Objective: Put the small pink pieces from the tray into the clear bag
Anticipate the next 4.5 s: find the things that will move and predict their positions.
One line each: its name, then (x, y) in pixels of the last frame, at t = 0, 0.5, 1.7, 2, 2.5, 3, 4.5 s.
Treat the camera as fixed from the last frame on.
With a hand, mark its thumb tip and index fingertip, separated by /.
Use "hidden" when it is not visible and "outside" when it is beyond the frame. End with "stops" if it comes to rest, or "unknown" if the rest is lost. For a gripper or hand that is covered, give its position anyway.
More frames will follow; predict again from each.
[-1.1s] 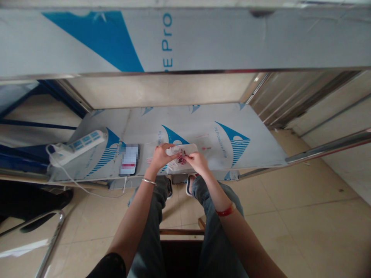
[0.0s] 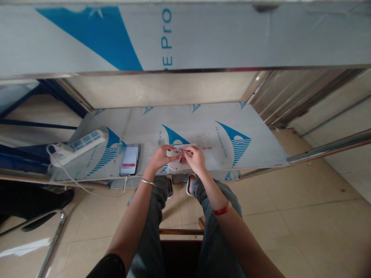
small pink piece: hidden hidden hidden hidden (182, 162) (179, 153) hidden
right hand: (184, 152)/(184, 151) (183, 152)/(185, 154) (182, 154)/(181, 154) (186, 154)/(185, 154) (182, 164)/(181, 163) (182, 152)/(182, 152) (183, 152)/(182, 153)

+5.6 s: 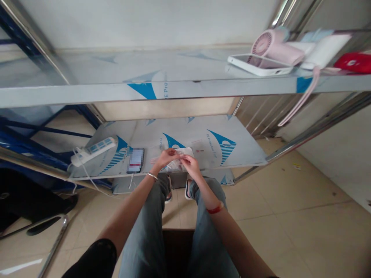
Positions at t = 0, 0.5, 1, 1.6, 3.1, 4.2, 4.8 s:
left hand: (181, 155)/(177, 155) (186, 157)/(180, 155) (181, 153)/(177, 157) (173, 154)/(175, 155) (173, 150)/(173, 150) stops
right hand: (180, 160)/(179, 157) (186, 158)/(183, 155) (181, 162)/(180, 162) (181, 151)/(182, 151) (183, 151)/(183, 150) stops

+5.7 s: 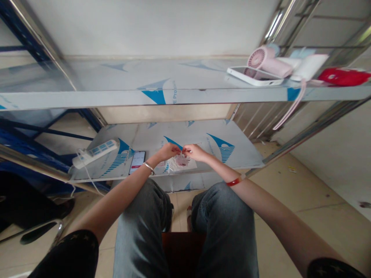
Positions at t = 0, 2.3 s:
left hand: (179, 153)/(181, 154) (182, 162)/(178, 166)
right hand: (186, 153)/(183, 155) (182, 165)/(187, 165)

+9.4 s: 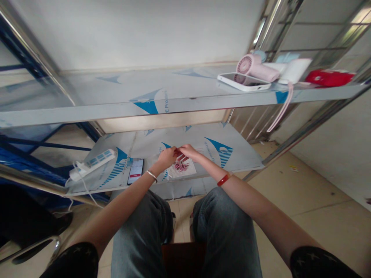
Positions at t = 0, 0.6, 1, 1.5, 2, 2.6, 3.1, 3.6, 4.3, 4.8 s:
left hand: (176, 153)/(178, 154) (173, 152)/(176, 154) (173, 152)/(175, 153) (174, 152)/(175, 153) (171, 151)/(172, 152) (171, 153)/(176, 154) (179, 161)/(179, 154) (182, 167)/(181, 150) (179, 162)/(175, 153) (179, 161)/(176, 153)
right hand: (177, 150)/(175, 154) (176, 150)/(174, 155) (177, 151)/(175, 154) (179, 153)/(179, 156) (177, 154)/(179, 158) (179, 153)/(178, 157) (180, 156)/(180, 157) (180, 157)/(178, 156) (181, 154)/(180, 154) (189, 164)/(188, 164)

